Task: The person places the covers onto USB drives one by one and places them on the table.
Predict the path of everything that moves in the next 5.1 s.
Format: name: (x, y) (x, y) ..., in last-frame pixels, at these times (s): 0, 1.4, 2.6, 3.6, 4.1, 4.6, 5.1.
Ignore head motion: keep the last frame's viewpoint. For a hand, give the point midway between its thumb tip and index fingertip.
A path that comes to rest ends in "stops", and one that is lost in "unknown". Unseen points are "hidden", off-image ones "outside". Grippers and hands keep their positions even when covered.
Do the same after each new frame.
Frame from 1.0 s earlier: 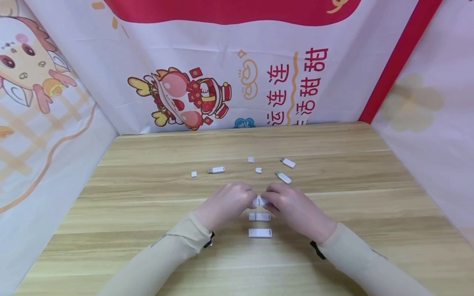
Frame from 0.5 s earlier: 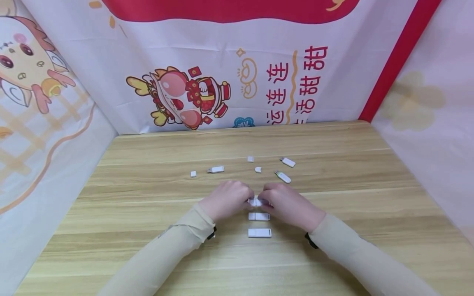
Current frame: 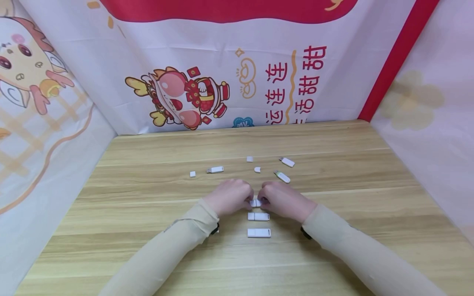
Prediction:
left hand: (248, 206) (244, 198) (245, 197) (246, 172) (252, 168) (255, 172) (254, 176)
right hand: (257, 204) (255, 199) (253, 201) (279, 174) (277, 179) (279, 177) (281, 183)

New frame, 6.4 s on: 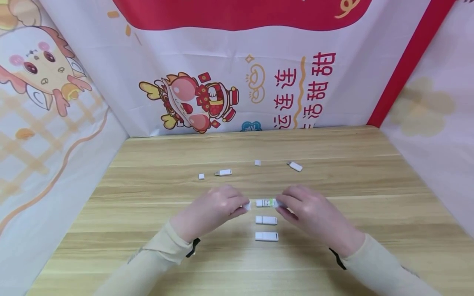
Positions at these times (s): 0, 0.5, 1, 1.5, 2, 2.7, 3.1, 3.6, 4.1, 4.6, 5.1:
white USB drive with green band: (275, 203) (270, 212) (266, 217) (264, 220) (264, 221) (264, 221) (265, 221) (267, 206) (268, 189) (267, 183) (266, 184)
rounded white USB cap: (247, 206) (248, 215) (248, 219) (251, 222) (254, 222) (259, 221) (260, 221) (262, 206) (262, 189) (262, 183) (261, 184)
left hand: (246, 207) (244, 217) (243, 219) (246, 222) (249, 224) (251, 223) (253, 225) (257, 209) (260, 191) (260, 185) (258, 186)
right hand: (273, 205) (268, 212) (263, 219) (262, 221) (261, 222) (262, 221) (263, 221) (265, 209) (265, 192) (264, 185) (262, 186)

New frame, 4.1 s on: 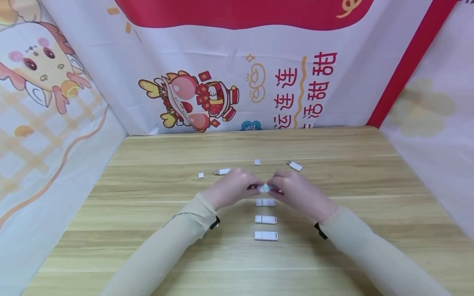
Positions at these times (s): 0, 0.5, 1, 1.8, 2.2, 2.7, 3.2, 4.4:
left hand: (260, 191) (260, 185) (258, 185) (257, 186) (256, 186) (256, 187) (256, 187) (257, 164)
right hand: (265, 191) (264, 184) (261, 185) (262, 186) (262, 187) (262, 188) (262, 188) (290, 166)

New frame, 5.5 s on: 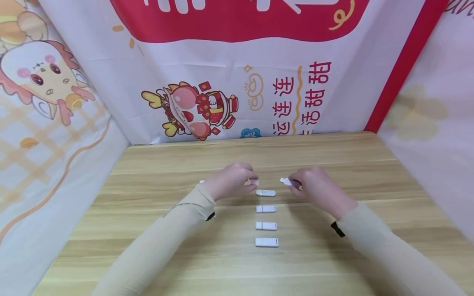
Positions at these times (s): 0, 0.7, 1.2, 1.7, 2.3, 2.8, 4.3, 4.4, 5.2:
short white USB drive: (287, 182) (274, 207) (271, 215) (270, 215) (269, 214) (267, 215) (268, 185) (269, 179) (268, 170)
small translucent white USB cap: (255, 183) (254, 208) (257, 214) (259, 216) (260, 213) (258, 215) (261, 185) (262, 179) (264, 170)
left hand: (254, 185) (255, 209) (258, 216) (260, 218) (258, 214) (256, 217) (259, 186) (260, 182) (259, 172)
right hand: (285, 185) (273, 210) (268, 216) (267, 217) (266, 216) (264, 217) (263, 189) (264, 183) (264, 171)

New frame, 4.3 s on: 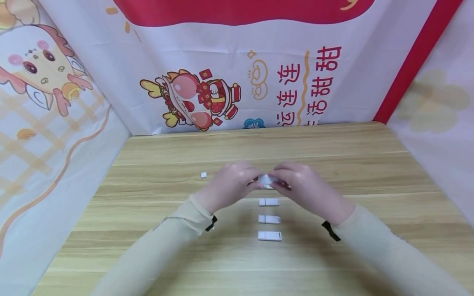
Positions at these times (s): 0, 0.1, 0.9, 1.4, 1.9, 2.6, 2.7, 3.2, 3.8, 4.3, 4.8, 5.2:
short white USB drive: (271, 180) (272, 173) (271, 163) stops
small translucent white USB cap: (263, 180) (264, 173) (267, 163) (267, 165) (264, 164) (263, 165) (263, 165) (263, 166) (261, 166) hidden hidden hidden
left hand: (262, 181) (263, 176) (262, 166) (261, 166) (259, 165) (258, 164) (258, 164) (257, 164) (245, 158) (203, 167) (199, 177) (203, 178)
right hand: (265, 184) (266, 178) (267, 165) (265, 165) (266, 165) (265, 166) (265, 166) (266, 165) (264, 163) (237, 167) (218, 174) (223, 173)

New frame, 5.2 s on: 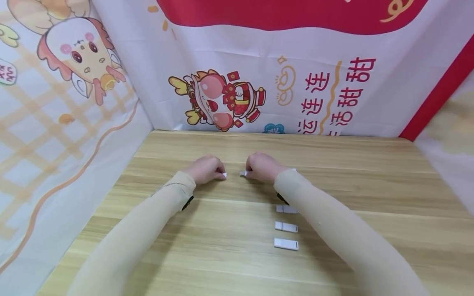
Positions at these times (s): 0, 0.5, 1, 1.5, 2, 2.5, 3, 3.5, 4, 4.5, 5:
rectangular white USB drive: (246, 173) (268, 180) (294, 211) (301, 233) (299, 240) (296, 241) (296, 244) (295, 242) (296, 244) (304, 230) (299, 199)
square white USB cap: (224, 175) (238, 183) (255, 208) (268, 229) (275, 237) (277, 239) (283, 243) (285, 241) (289, 243) (296, 229) (292, 198)
left hand: (222, 177) (235, 186) (254, 210) (266, 229) (273, 236) (275, 238) (280, 241) (283, 239) (287, 241) (292, 227) (289, 201)
right hand: (243, 175) (265, 183) (291, 213) (298, 234) (298, 243) (295, 245) (292, 247) (293, 246) (296, 249) (306, 235) (296, 203)

